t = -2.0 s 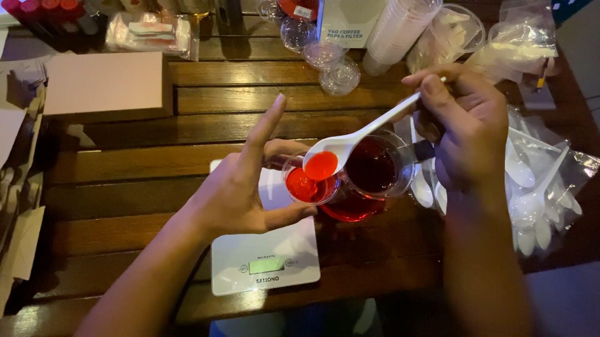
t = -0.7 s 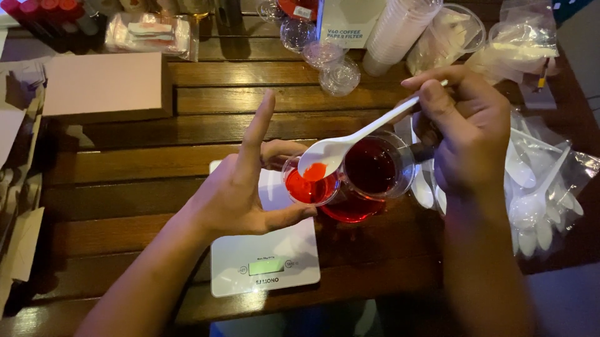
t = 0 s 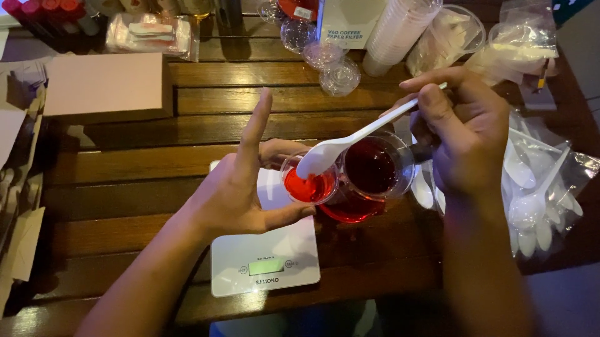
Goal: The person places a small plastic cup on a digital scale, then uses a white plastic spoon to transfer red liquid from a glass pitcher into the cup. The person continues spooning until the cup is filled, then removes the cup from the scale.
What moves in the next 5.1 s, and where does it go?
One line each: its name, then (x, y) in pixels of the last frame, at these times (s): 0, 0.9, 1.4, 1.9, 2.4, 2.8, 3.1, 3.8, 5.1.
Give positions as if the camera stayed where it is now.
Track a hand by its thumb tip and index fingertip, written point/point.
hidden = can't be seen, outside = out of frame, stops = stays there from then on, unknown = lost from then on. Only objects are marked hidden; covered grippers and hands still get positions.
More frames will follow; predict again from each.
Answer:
white plastic spoon: (359, 135) (361, 135) (367, 129) (401, 137) (390, 138) (395, 128) (394, 128) (379, 121) (368, 130)
right hand: (421, 87)/(409, 89) (420, 93)/(400, 86) (434, 78)/(420, 79) (453, 73)/(435, 71) (423, 83)/(408, 84) (437, 71)/(420, 75) (437, 71)/(420, 75) (437, 71)/(424, 74) (427, 79)/(412, 82)

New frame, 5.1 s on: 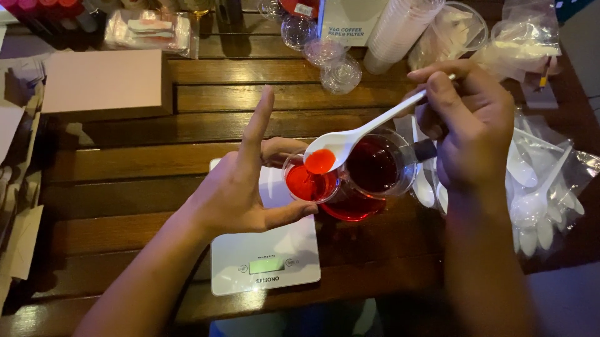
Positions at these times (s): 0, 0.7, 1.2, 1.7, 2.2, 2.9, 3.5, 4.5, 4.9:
small clear plastic cup: (311, 178) (310, 177) (308, 174) (305, 170) (296, 167) (258, 166) (253, 180) (254, 175) (244, 155)
white plastic spoon: (369, 127) (369, 127) (369, 133) (368, 143) (389, 121) (412, 96) (414, 93) (393, 142) (367, 166)
left hand: (313, 210)/(265, 91) (312, 211)/(262, 89) (310, 207)/(257, 88) (310, 202)/(254, 86) (302, 199)/(238, 80) (264, 195)/(253, 77) (266, 213)/(269, 107) (269, 206)/(267, 101) (258, 179)/(239, 72)
right hand: (430, 76)/(415, 79) (437, 83)/(421, 84) (441, 92)/(423, 91) (444, 113)/(420, 96) (475, 72)/(456, 77) (499, 49)/(483, 57) (498, 50)/(480, 53) (425, 94)/(413, 93) (417, 90)/(407, 90)

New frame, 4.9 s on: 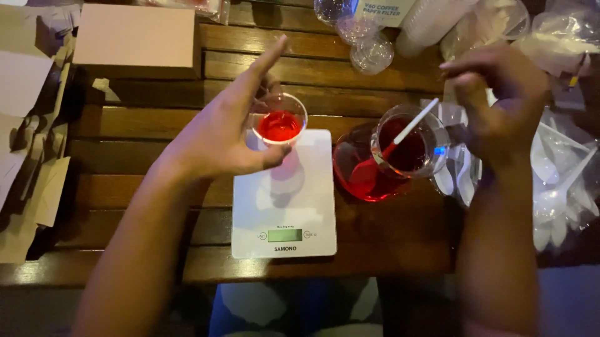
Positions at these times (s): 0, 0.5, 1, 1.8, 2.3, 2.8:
small clear plastic cup: (278, 122) (265, 101) (266, 102) stops
left hand: (288, 148)/(283, 35) (278, 115)/(237, 20) (280, 113)/(253, 71) (285, 115)/(258, 75) (286, 112)/(242, 38) (288, 113)/(257, 68)
right hand: (462, 69)/(447, 70) (459, 185)/(446, 187) (329, 255)/(311, 234) (360, 245)/(346, 226) (563, 212)/(529, 204) unknown

